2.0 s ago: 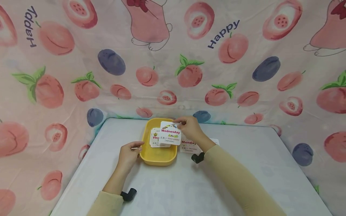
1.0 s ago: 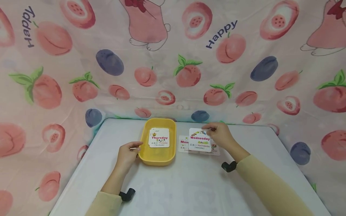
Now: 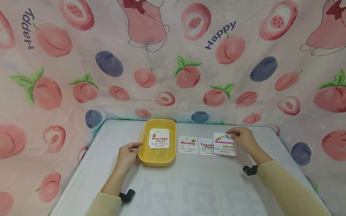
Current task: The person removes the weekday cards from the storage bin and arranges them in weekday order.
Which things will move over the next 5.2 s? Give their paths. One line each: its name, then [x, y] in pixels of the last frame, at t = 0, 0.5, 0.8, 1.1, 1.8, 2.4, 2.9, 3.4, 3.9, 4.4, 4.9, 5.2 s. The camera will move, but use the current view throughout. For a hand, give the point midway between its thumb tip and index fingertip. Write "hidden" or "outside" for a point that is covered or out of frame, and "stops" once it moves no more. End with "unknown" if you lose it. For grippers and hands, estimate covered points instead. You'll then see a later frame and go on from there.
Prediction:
Wednesday flashcard: [225, 144] [230, 147] stops
right hand: [230, 135] [235, 137] [235, 138] [234, 138] [233, 140] [232, 137] [225, 133] [213, 133] [204, 133] [194, 135] [183, 134] [178, 132]

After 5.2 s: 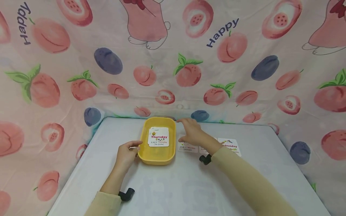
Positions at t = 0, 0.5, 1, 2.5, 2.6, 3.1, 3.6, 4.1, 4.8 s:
right hand: [178, 130] [170, 126] [162, 124] [157, 134] [158, 135] [156, 136] [156, 135] [155, 131] [157, 127]

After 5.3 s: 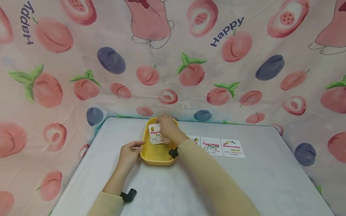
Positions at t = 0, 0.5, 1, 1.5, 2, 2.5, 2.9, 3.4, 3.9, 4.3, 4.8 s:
Thursday flashcard: [158, 133] [159, 134] [160, 132] [168, 131] [180, 133] [191, 141] [195, 149] [193, 160] [192, 165] stops
right hand: [160, 126] [163, 125] [165, 122] [173, 121] [184, 123] [196, 129] [199, 138] [197, 148] [196, 154] stops

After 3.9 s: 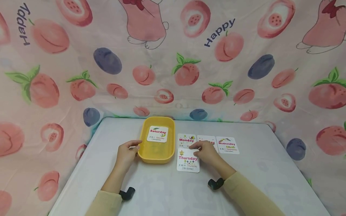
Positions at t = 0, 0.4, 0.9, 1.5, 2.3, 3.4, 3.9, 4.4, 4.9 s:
Thursday flashcard: [188, 160] [187, 162] [189, 162] [180, 161] stops
right hand: [193, 152] [191, 153] [192, 153] [192, 149] [182, 134] [162, 123] [156, 122] [153, 127] [155, 130]

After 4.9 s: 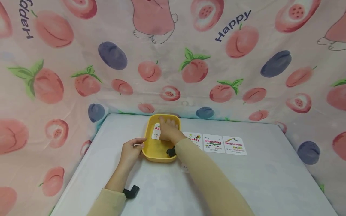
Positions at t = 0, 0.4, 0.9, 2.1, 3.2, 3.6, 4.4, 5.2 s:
Saturday flashcard: [159, 131] [159, 132] [159, 132] [159, 130] [161, 128] [162, 125] [171, 125] [193, 133]
right hand: [160, 127] [160, 128] [159, 129] [160, 126] [164, 120] [166, 117] [176, 116] [197, 123]

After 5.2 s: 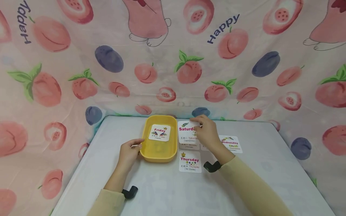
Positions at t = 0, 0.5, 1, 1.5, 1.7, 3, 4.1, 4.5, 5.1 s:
Saturday flashcard: [189, 132] [204, 144] [215, 153] [228, 163] [232, 166] [237, 165] stops
right hand: [193, 123] [208, 134] [219, 144] [230, 154] [234, 156] [240, 157] [229, 144] [216, 139] [197, 133]

